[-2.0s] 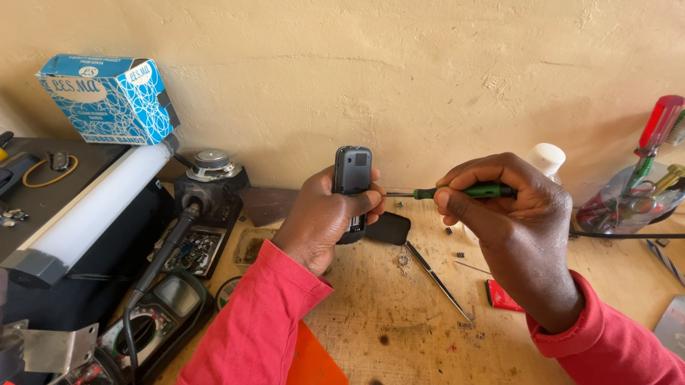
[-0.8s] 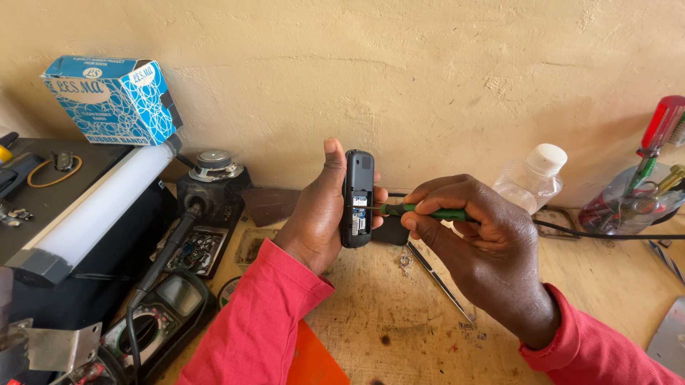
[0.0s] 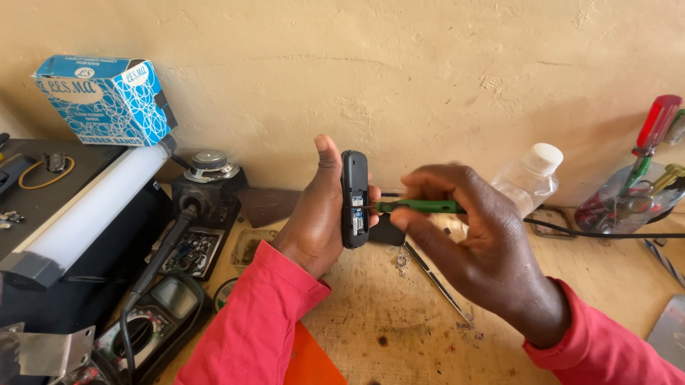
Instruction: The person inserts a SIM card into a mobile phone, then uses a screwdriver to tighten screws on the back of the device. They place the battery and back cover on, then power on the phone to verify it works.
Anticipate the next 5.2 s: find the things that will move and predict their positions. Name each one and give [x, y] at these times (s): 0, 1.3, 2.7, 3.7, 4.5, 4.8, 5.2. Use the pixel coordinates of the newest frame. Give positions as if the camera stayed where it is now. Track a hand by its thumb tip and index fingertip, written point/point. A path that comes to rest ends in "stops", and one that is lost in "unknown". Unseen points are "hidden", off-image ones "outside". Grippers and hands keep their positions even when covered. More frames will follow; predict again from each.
black keypad mobile phone: [355, 199] [364, 200] [327, 185] [361, 199] [387, 212] stops
green and black screwdriver: [415, 206] [430, 203] [352, 345] stops
red phone battery: [501, 299] [501, 299] [482, 305] [430, 204] [388, 233] [391, 232] [395, 232]
left hand: [317, 143]/[369, 177] [321, 146]/[373, 180] [311, 144]/[326, 159] [343, 154]/[373, 166] [371, 167]/[406, 179] [375, 172]/[406, 185] [387, 176]/[401, 190]
right hand: [406, 210]/[409, 193] [421, 197]/[423, 198] [503, 291]/[486, 293] [441, 221]/[431, 207] [398, 229]/[396, 218] [397, 227]/[390, 218] [396, 229]/[396, 212]

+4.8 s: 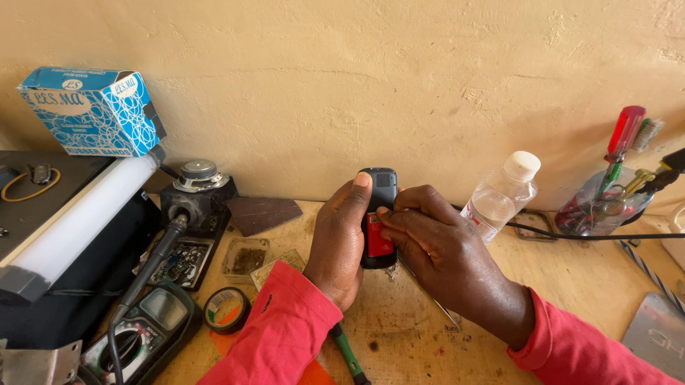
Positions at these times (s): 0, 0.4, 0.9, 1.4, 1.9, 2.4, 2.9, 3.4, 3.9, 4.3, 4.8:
black keypad mobile phone: [378, 218] [378, 215] [384, 228] [380, 234] [382, 224] [383, 222] [380, 221] [349, 196] [342, 193] [345, 192] [349, 195]
red phone battery: [379, 234] [383, 234] [391, 227] [388, 231] [392, 230] [388, 239] [382, 235] [354, 211] [349, 209] [352, 208] [356, 209]
black phone back cover: [368, 231] [368, 231] [368, 231] [368, 231] [368, 231] [368, 231] [368, 231] [368, 231] [384, 230] [400, 193] [406, 182]
left hand: [362, 176]/[392, 190] [373, 180]/[388, 194] [373, 184]/[393, 203] [368, 190]/[386, 207] [368, 180]/[393, 188] [367, 181]/[394, 183] [366, 179]/[396, 184] [337, 156]/[359, 160] [341, 163]/[354, 156] [355, 195]/[359, 156] [363, 210]/[361, 159]
right hand: [385, 230]/[378, 221] [384, 231]/[383, 215] [403, 211]/[401, 210] [403, 217]/[398, 214] [409, 214]/[401, 210] [406, 220]/[394, 225] [391, 232]/[383, 229] [418, 214]/[397, 209] [388, 232]/[383, 219] [407, 214]/[407, 204] [409, 217]/[408, 186]

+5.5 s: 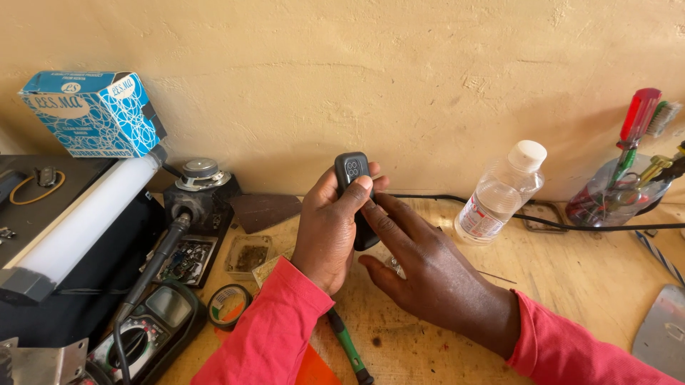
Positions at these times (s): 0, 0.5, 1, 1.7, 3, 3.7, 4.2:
black keypad mobile phone: [358, 201] [381, 196] [400, 190] [396, 193] [402, 189] stops
left hand: [366, 181]/[372, 166] [369, 185]/[360, 143] [354, 186]/[345, 153] [348, 187]/[348, 158] stops
right hand: [362, 258]/[360, 196] [396, 223]/[372, 196] [414, 206]/[387, 190] stops

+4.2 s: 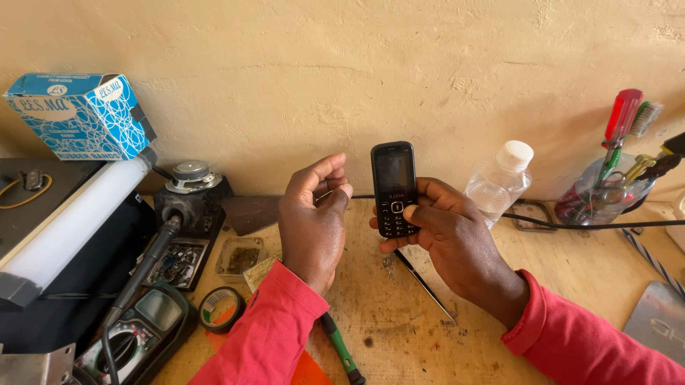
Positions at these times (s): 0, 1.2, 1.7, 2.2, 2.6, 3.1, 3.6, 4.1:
black keypad mobile phone: [395, 189] [394, 191] [394, 191] [377, 198] [368, 197] [385, 193] [390, 188] [390, 188]
left hand: [344, 188]/[345, 159] [346, 187]/[344, 159] [350, 185]/[346, 160] [383, 184]/[362, 159] [378, 184]/[355, 159] [379, 200]/[377, 166] [379, 218]/[390, 175] [382, 220]/[392, 187]
right hand: [406, 208]/[384, 193] [405, 209]/[383, 191] [404, 210]/[384, 190] [387, 220]/[368, 193] [395, 234]/[371, 192] [407, 235]/[383, 193] [408, 233]/[388, 189] [398, 235]/[383, 181]

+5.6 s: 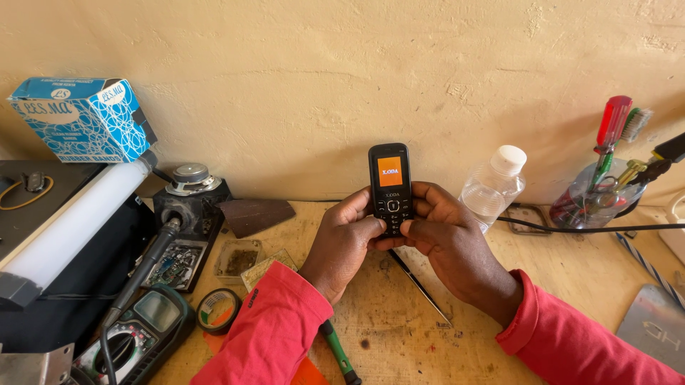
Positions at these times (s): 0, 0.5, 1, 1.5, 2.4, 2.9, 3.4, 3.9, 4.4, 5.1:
left hand: [381, 225]/[393, 187] [385, 236]/[392, 181] [385, 237]/[393, 181] [383, 234]/[390, 182] [388, 233]/[397, 184] [385, 226]/[398, 194] [393, 223]/[405, 200] [392, 220]/[406, 211] [383, 220]/[398, 210] [388, 221]/[405, 208]
right hand: [398, 230]/[386, 184] [404, 243]/[384, 182] [399, 235]/[384, 181] [397, 233]/[387, 177] [400, 229]/[387, 177] [398, 222]/[381, 186] [394, 223]/[381, 187] [395, 222]/[384, 189] [402, 215]/[385, 191] [408, 200]/[387, 196]

